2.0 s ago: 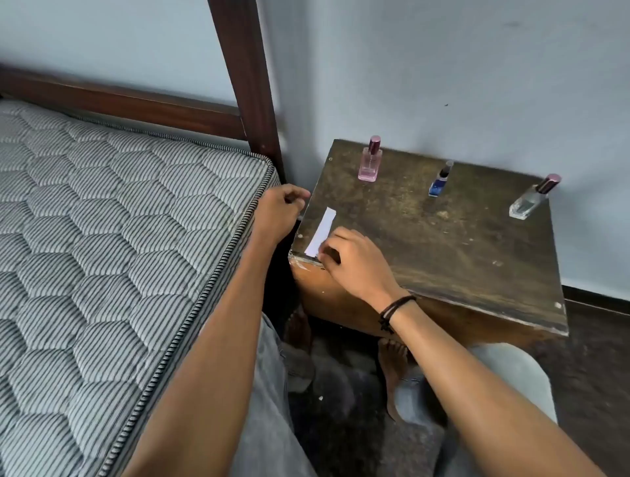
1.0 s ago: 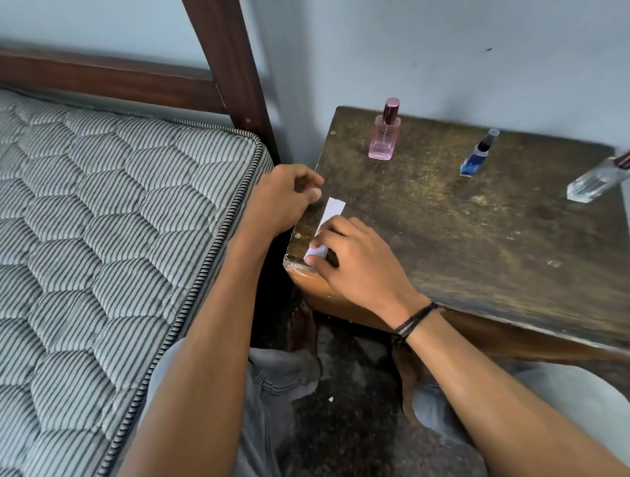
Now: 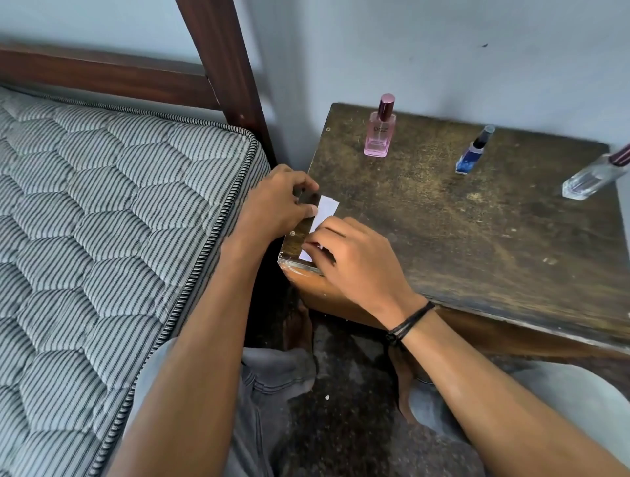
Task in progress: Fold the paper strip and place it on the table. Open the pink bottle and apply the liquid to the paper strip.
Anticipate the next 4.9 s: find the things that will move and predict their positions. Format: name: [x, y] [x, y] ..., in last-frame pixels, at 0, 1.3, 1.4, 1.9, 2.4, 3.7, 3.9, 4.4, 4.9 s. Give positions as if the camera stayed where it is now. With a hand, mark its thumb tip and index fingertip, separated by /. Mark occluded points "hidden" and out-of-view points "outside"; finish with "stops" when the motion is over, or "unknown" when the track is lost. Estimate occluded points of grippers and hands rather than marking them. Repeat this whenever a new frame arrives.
white paper strip: [319, 222] [378, 190] [370, 199] [382, 207] [396, 211] [401, 230] stops
left hand: [317, 207]/[317, 188] [334, 170]/[334, 190] [349, 170]/[350, 189] [371, 189]/[366, 179] [381, 189]/[377, 188] [376, 165]/[363, 143] [390, 142]/[354, 103] [399, 115]/[385, 108] [397, 121]/[388, 119]
right hand: [309, 243]/[315, 245] [391, 190]/[388, 191] [386, 198]/[381, 202] [390, 224]/[394, 204] [410, 222]/[412, 212] [415, 209]/[413, 211] [417, 209]/[414, 211] [423, 211]/[420, 215] [423, 213]/[422, 218]

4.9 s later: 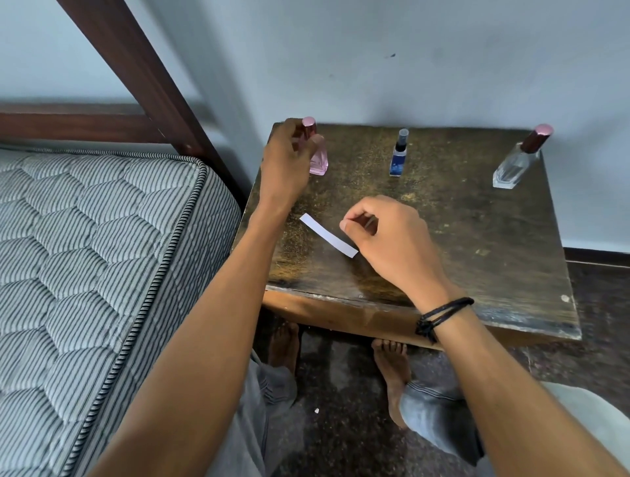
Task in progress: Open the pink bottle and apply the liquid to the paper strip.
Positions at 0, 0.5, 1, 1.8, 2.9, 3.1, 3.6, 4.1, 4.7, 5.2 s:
pink glass perfume bottle: [317, 156] [337, 188] [357, 202] [373, 199] [371, 199] [374, 189] [369, 185] [384, 218] [386, 226] [376, 230]
metallic pink bottle cap: [309, 127] [328, 155] [350, 169] [312, 159] hidden hidden hidden [312, 183] stops
left hand: [318, 135]/[313, 133] [336, 167]/[332, 160] [356, 183]/[353, 173] [323, 167]/[316, 164] [329, 163]/[324, 158] [382, 196]/[367, 169] [377, 191]/[359, 161] [395, 220]/[375, 161] [304, 209]/[297, 208] [309, 223]/[308, 211]
right hand: [347, 220]/[346, 225] [357, 200]/[375, 181] [344, 207]/[355, 202] [366, 212]/[373, 204] [365, 215]/[369, 207] [365, 207]/[373, 205] [364, 204]/[375, 179] [380, 185]/[381, 162] [374, 185]/[372, 175] [350, 208]/[349, 189]

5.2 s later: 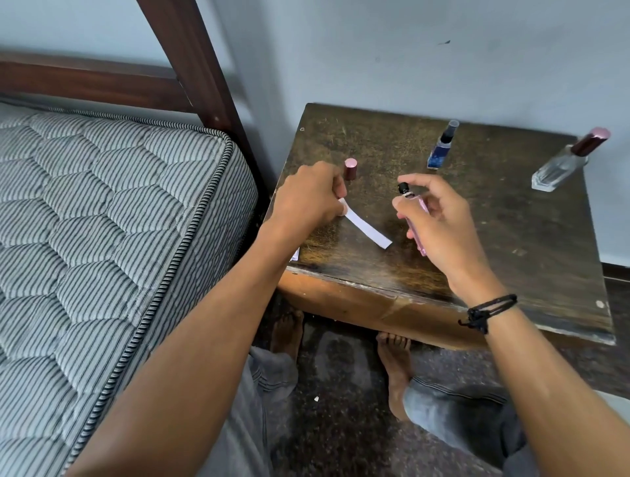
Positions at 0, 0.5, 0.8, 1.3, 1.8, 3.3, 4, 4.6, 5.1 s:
white paper strip: [364, 226] [357, 223] [354, 217] [357, 218] [357, 218] [350, 211] [346, 219] [359, 230] [358, 228]
pink glass perfume bottle: [418, 221] [391, 234] [387, 235] [385, 237] [384, 238] [381, 241] [421, 218] [418, 217] [414, 221]
left hand: [343, 209]/[344, 197] [341, 210]/[345, 202] [342, 200]/[343, 190] [342, 199]/[343, 190] [343, 197]/[345, 187] [330, 190]/[331, 181] [328, 193]/[332, 183] [343, 206]/[347, 195] [348, 176]/[338, 158]
right hand: [397, 196]/[397, 176] [372, 233]/[370, 208] [369, 236]/[367, 213] [371, 237]/[370, 215] [371, 239]/[370, 220] [369, 241]/[369, 220] [412, 184]/[423, 161] [409, 184]/[423, 161] [405, 187]/[417, 164]

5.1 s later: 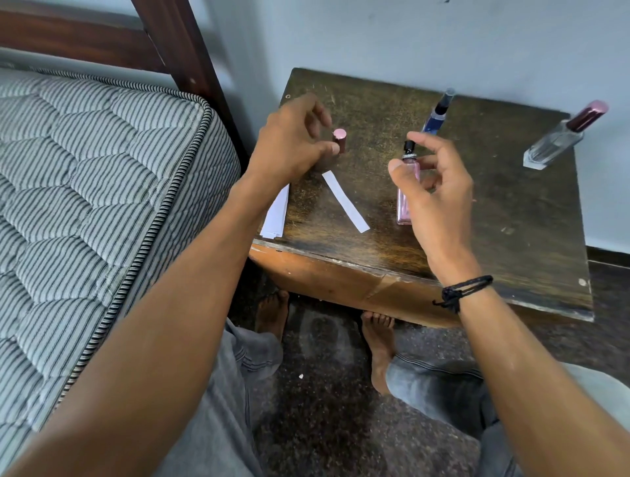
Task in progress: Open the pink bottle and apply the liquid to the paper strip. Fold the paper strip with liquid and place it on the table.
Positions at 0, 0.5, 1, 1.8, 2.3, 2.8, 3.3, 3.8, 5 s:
pink glass perfume bottle: [405, 196] [407, 195] [410, 195] [407, 198] [406, 196] [415, 189] [420, 189] [428, 197] [462, 180]
metallic pink bottle cap: [339, 140] [340, 137] [367, 131] [383, 140] [385, 150] [390, 157] [394, 159] [413, 149] [462, 149]
left hand: [337, 147]/[326, 127] [341, 143]/[348, 126] [363, 131]/[359, 121] [375, 140]/[377, 128] [376, 150]/[378, 137] [380, 157]/[382, 146] [387, 160]/[386, 152] [399, 148]/[398, 125] [330, 183]/[337, 167]
right hand: [397, 158]/[410, 134] [397, 159]/[412, 132] [397, 161]/[413, 132] [383, 172]/[401, 154] [377, 178]/[401, 155] [379, 177]/[406, 157] [382, 178]/[406, 161] [401, 175]/[420, 157] [518, 149]/[526, 127]

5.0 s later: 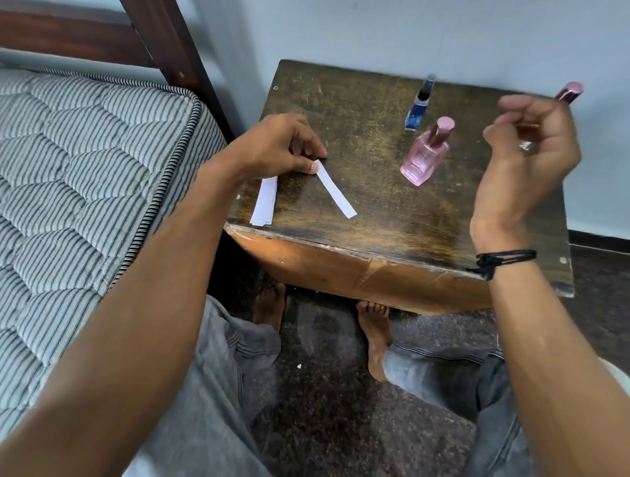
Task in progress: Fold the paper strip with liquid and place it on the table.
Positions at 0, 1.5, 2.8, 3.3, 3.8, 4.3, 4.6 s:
white paper strip: [335, 191] [347, 169] [349, 156] [352, 150] [353, 145] [376, 142] [386, 168]
left hand: [318, 171]/[324, 155] [324, 145]/[323, 132] [326, 146]/[336, 134] [329, 148]/[334, 136] [330, 137]/[340, 121] [336, 165]/[339, 153] [346, 190]/[353, 174]
right hand: [494, 130]/[500, 108] [363, 191]/[362, 172] [370, 171]/[372, 157] [371, 169]/[372, 155] [374, 165]/[376, 151] [411, 134]/[421, 113] [402, 139]/[412, 117]

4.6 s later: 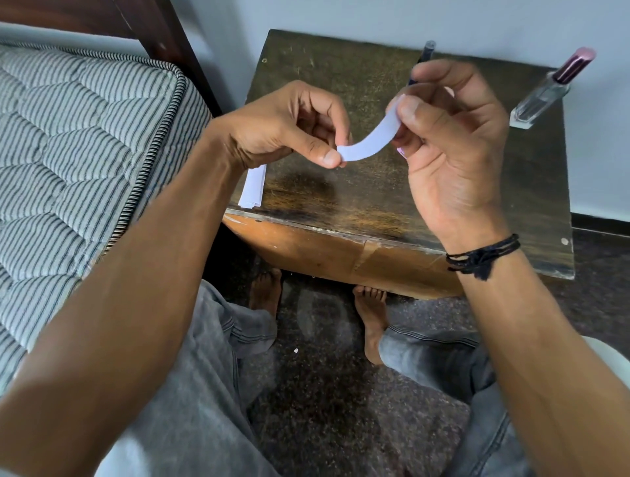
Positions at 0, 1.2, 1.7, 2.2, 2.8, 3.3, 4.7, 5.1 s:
white paper strip: [378, 140] [370, 128] [331, 100] [311, 109] [287, 84] [293, 94] [286, 98] hidden
left hand: [337, 167]/[345, 149] [331, 157]/[332, 143] [298, 76]/[303, 63] [298, 84]/[297, 77] [289, 61]/[288, 53] [302, 73]/[303, 67] [274, 64]/[288, 65] [326, 90]/[333, 80]
right hand: [396, 108]/[408, 83] [406, 107]/[420, 95] [371, 132]/[374, 120] [335, 141]/[334, 132] [294, 114]/[289, 107] [288, 118]/[285, 111] [299, 118]/[292, 117] [333, 175]/[335, 173]

